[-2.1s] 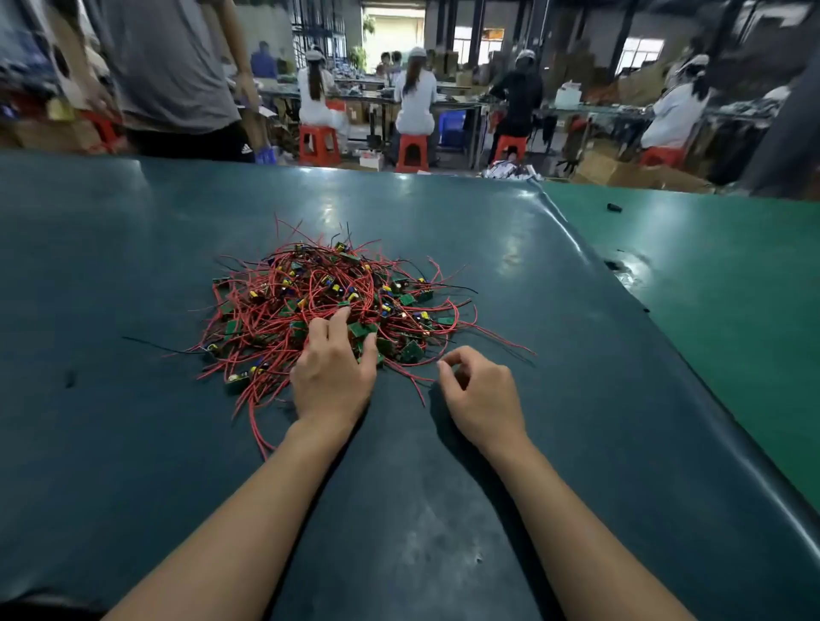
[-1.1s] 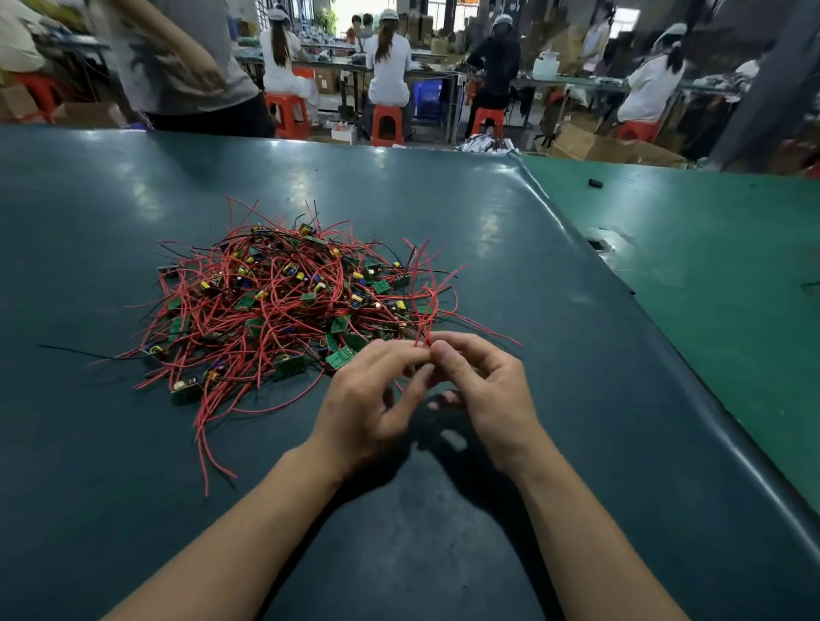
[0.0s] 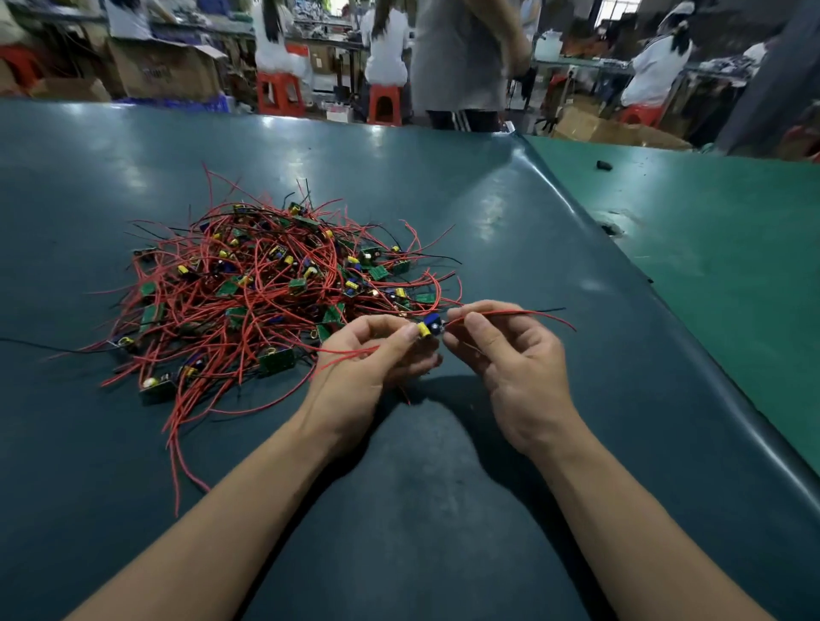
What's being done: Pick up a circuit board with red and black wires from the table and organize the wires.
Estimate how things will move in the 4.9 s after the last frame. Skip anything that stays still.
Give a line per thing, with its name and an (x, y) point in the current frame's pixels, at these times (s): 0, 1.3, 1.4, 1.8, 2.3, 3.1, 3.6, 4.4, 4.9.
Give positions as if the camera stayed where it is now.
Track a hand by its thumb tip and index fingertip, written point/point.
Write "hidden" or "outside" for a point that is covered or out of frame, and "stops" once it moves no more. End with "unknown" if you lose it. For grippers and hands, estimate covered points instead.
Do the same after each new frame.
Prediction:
small green circuit board with red and black wires: (429, 327) (429, 323) (432, 330) (425, 329) (427, 351) (428, 363) (423, 350) (389, 311) (417, 355)
left hand: (414, 329)/(413, 329) (413, 320)/(425, 318) (423, 338)/(427, 313) (414, 313)/(418, 341) (440, 341)/(430, 361) (440, 350)/(422, 370) (434, 337)/(434, 353) (403, 312)/(398, 311) (427, 324)/(425, 348)
right hand: (471, 315)/(465, 314) (460, 321)/(453, 315) (461, 323)/(455, 313) (456, 324)/(451, 329) (478, 316)/(479, 318) (536, 300)/(535, 298) (445, 337)/(432, 347) (490, 333)/(492, 360) (468, 329)/(444, 335)

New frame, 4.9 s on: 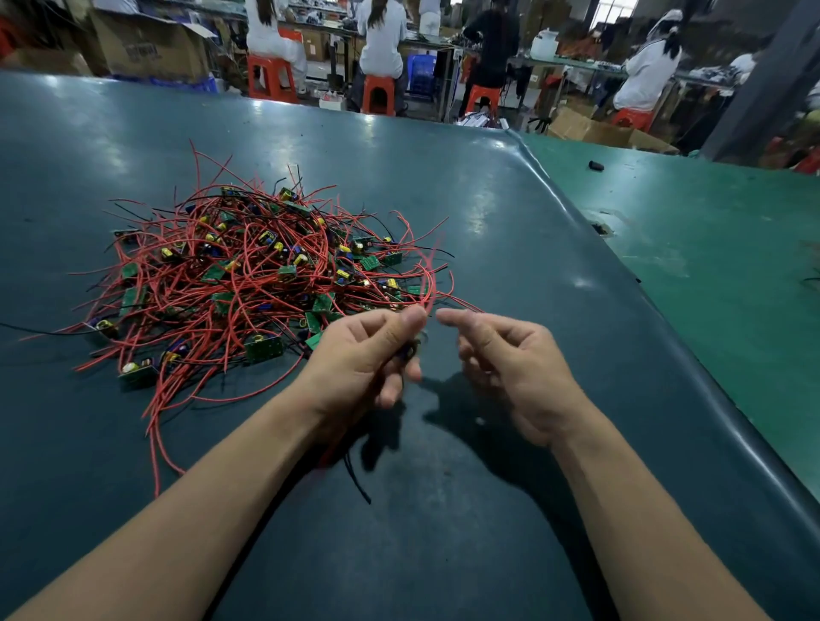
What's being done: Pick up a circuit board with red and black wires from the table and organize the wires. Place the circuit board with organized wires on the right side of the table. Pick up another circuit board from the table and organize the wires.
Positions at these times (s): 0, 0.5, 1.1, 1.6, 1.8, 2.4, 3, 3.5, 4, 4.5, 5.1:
small green circuit board with red and black wires: (410, 346) (423, 364) (416, 372) (411, 368) (416, 373) (418, 380) (403, 325) (592, 355) (585, 366) stops
small green circuit board with red and black wires: hidden hidden hidden hidden hidden hidden hidden hidden (355, 326) (396, 309) (411, 336)
left hand: (421, 315)/(418, 340) (449, 348)/(444, 358) (442, 351)/(439, 372) (430, 336)/(431, 353) (437, 347)/(441, 365) (441, 356)/(442, 375) (403, 294)/(403, 316) (386, 299)/(391, 312) (364, 321)/(356, 315) (401, 312)/(394, 304) (414, 339)/(409, 306)
right hand: (463, 321)/(438, 327) (448, 325)/(444, 330) (534, 291)/(524, 297) (436, 334)/(426, 355) (460, 317)/(455, 334) (540, 305)/(526, 294) (407, 340)/(412, 307) (587, 350)/(594, 363) (461, 338)/(469, 341) (439, 306)/(421, 326) (445, 316)/(437, 314)

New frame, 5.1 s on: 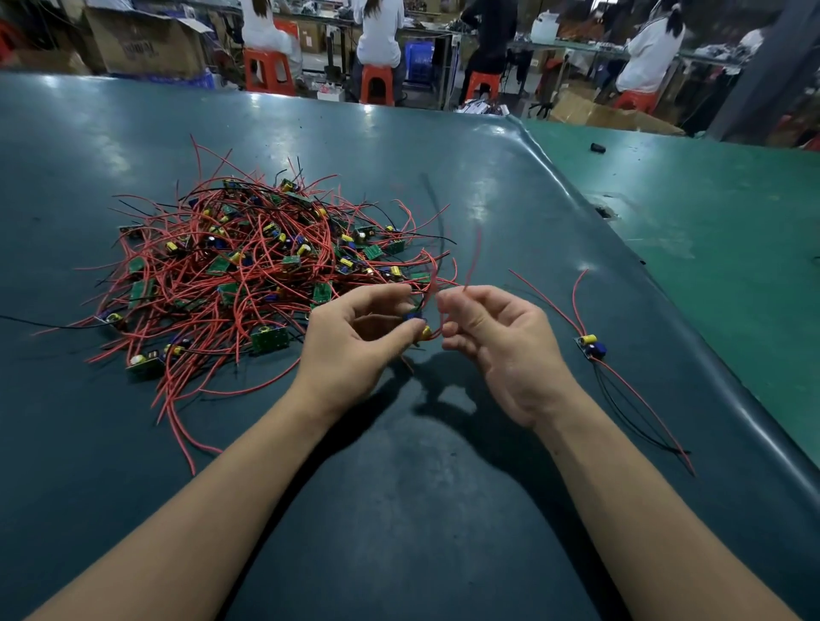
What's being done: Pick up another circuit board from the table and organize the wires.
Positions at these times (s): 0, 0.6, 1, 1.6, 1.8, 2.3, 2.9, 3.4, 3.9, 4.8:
small green circuit board with red and black wires: (416, 321) (421, 309) (425, 305) (437, 318) (431, 315) (438, 321) (426, 309) (435, 321) (441, 325) (439, 329)
left hand: (419, 324)/(413, 292) (410, 301)/(418, 300) (422, 312)/(417, 294) (435, 324)/(428, 314) (431, 324)/(425, 314) (435, 330)/(431, 319) (422, 318)/(425, 310) (429, 328)/(431, 321) (440, 337)/(437, 325) (435, 339)/(433, 329)
right hand: (449, 300)/(442, 299) (448, 304)/(454, 298) (442, 305)/(444, 300) (445, 304)/(445, 308) (472, 285)/(474, 295) (533, 273)/(531, 282) (544, 265)/(518, 278) (457, 304)/(439, 308) (483, 285)/(468, 303) (546, 283)/(554, 301)

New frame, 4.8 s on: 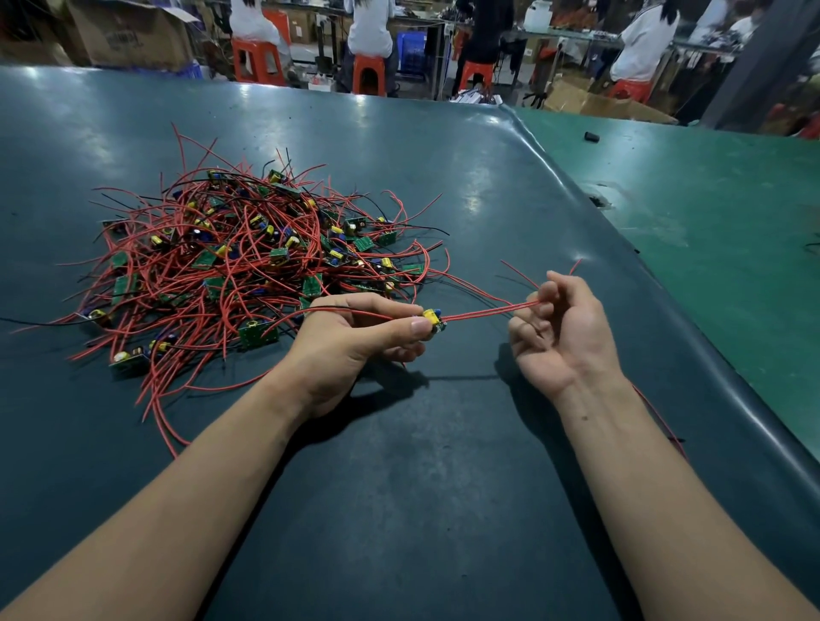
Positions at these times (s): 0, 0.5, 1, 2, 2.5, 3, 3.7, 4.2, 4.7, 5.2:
small green circuit board with red and black wires: (432, 320) (424, 308) (394, 274) (453, 269) (418, 292) (415, 301) (417, 308) stops
left hand: (427, 330)/(425, 320) (423, 317)/(418, 306) (396, 292)/(397, 279) (421, 290)/(432, 300) (432, 307)/(412, 282) (432, 298)/(440, 286) (423, 316)/(424, 312) (427, 319)/(429, 315) (424, 314)/(428, 309) (426, 314)/(423, 306)
right hand: (540, 272)/(549, 290) (439, 289)/(425, 302) (560, 258)/(548, 272) (466, 273)/(462, 262) (439, 291)/(428, 284) (441, 292)/(430, 299) (475, 277)/(476, 276) (511, 273)/(515, 267) (540, 267)/(537, 275) (440, 295)/(438, 303)

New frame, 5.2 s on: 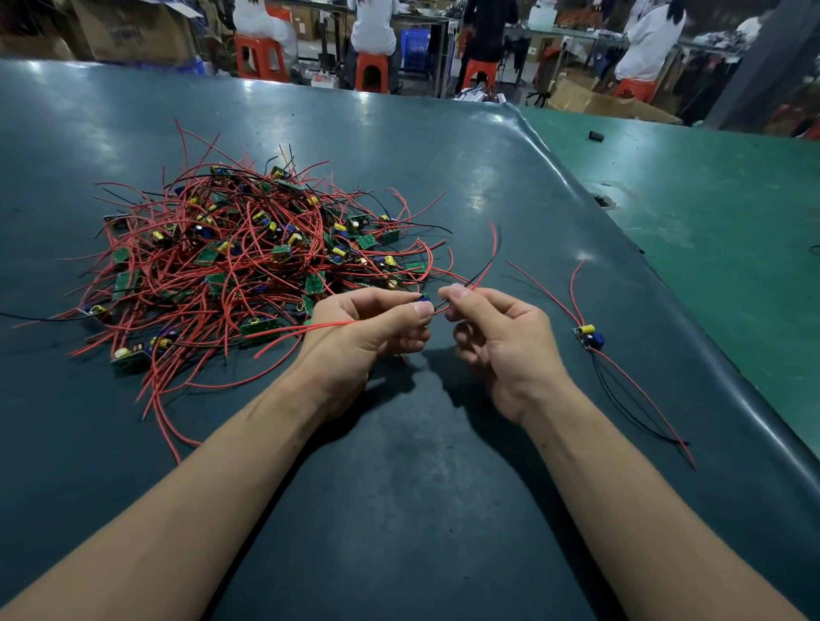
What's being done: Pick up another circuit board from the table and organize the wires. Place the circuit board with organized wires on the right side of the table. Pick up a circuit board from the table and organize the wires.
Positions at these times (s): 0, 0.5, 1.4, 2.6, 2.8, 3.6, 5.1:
small green circuit board with red and black wires: (422, 305) (428, 309) (423, 306) (397, 262) (441, 290) (608, 310) (605, 310)
left hand: (430, 312)/(426, 303) (434, 316)/(435, 312) (419, 280)/(420, 304) (395, 278)/(388, 273) (424, 304)/(414, 278) (375, 284)/(387, 272) (364, 285)/(350, 286)
right hand: (444, 293)/(442, 301) (520, 269)/(519, 272) (449, 292)/(435, 286) (581, 261)/(564, 262) (429, 308)/(419, 292) (553, 302)/(553, 306) (479, 301)/(468, 296)

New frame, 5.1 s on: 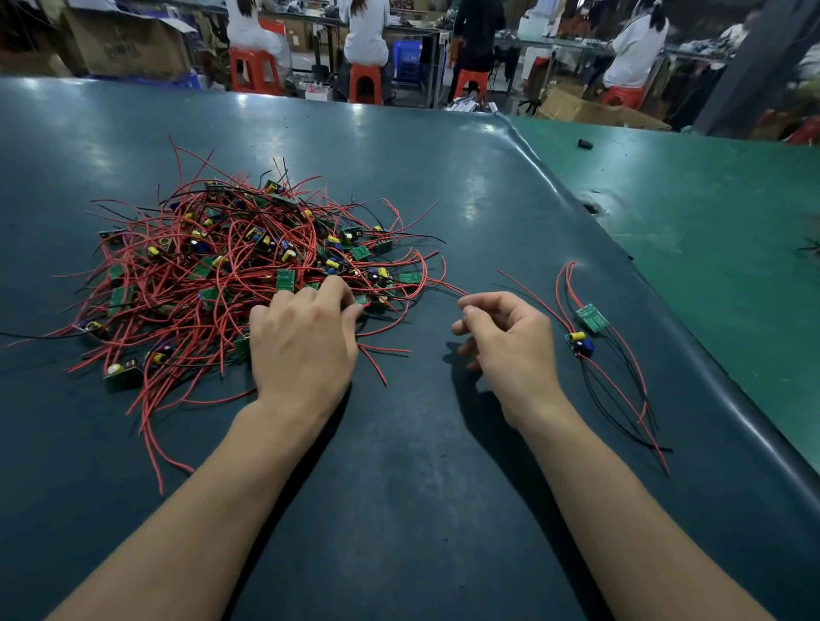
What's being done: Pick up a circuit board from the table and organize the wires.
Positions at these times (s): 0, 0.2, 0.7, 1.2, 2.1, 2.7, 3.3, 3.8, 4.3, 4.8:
small green circuit board with red and black wires: (355, 301) (337, 271) (393, 287) (417, 311) (409, 318) (415, 317) (420, 323) (406, 310) (417, 318) (413, 317)
left hand: (356, 297)/(342, 298) (348, 267)/(333, 249) (396, 291)/(388, 270) (406, 309)/(395, 307) (409, 306)/(408, 307) (419, 311)/(410, 317) (420, 313)/(409, 321) (402, 305)/(394, 308) (420, 316)/(409, 322) (413, 313)/(400, 320)
right hand: (470, 310)/(458, 306) (469, 313)/(457, 308) (431, 296)/(417, 297) (430, 307)/(433, 296) (432, 306)/(431, 300) (446, 292)/(438, 299) (508, 277)/(493, 286) (523, 260)/(476, 281) (447, 293)/(439, 297) (523, 272)/(519, 274)

